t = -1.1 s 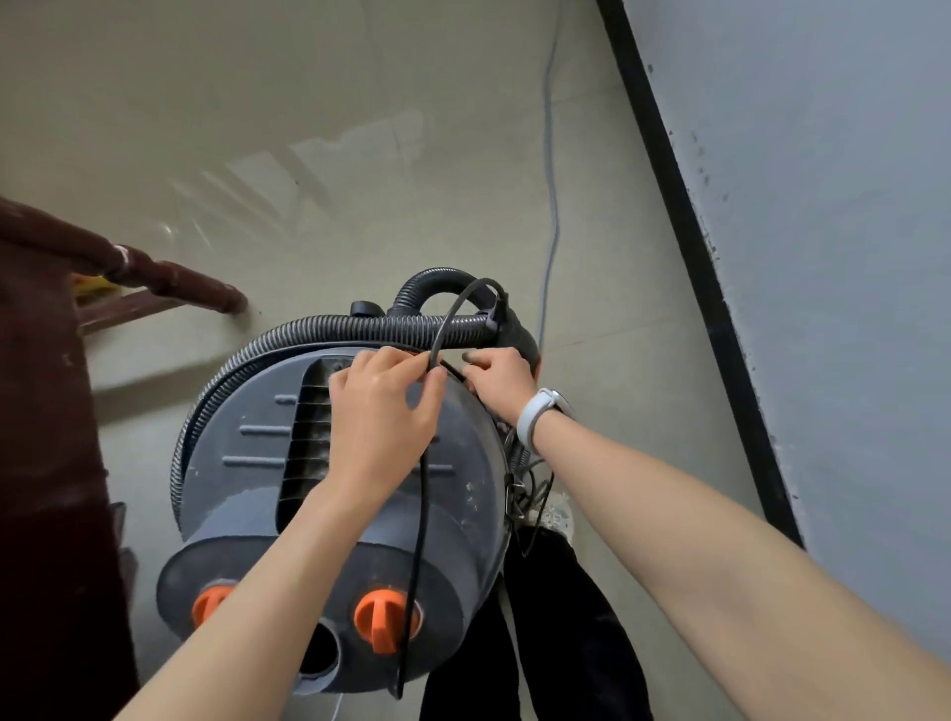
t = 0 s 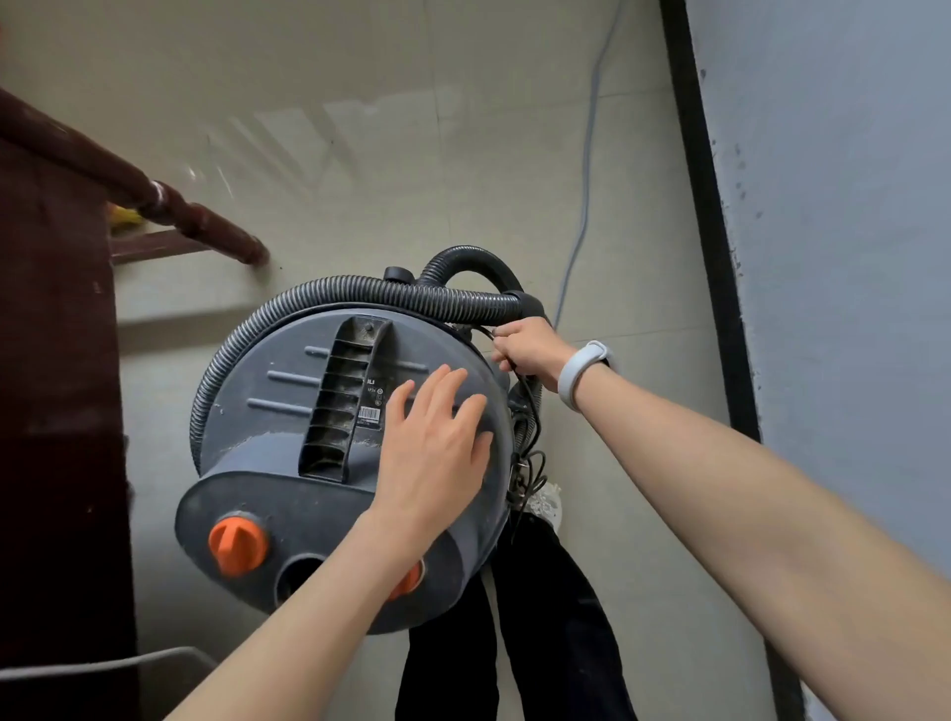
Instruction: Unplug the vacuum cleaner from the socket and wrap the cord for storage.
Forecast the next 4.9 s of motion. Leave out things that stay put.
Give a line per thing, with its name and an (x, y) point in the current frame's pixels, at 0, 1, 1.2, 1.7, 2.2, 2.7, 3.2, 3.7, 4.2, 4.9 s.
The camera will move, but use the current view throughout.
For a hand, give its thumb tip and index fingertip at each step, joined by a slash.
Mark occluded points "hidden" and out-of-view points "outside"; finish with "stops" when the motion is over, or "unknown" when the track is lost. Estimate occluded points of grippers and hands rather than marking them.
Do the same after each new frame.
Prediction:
grey vacuum cleaner with hose: (349, 453) (330, 462) (320, 452) (293, 282) (330, 71) outside outside outside outside outside
black vacuum power cord: (523, 439) hidden hidden (334, 432) (346, 235) (256, 106) outside hidden hidden hidden
left hand: (472, 446)/(469, 419) (365, 506)/(327, 448) (357, 490)/(321, 428) (285, 298)/(253, 227) (322, 133)/(280, 90) outside outside outside outside outside
right hand: (507, 347)/(501, 347) (362, 410)/(305, 387) (348, 391)/(315, 365) (342, 227)/(321, 177) (372, 31)/outside outside outside outside outside outside

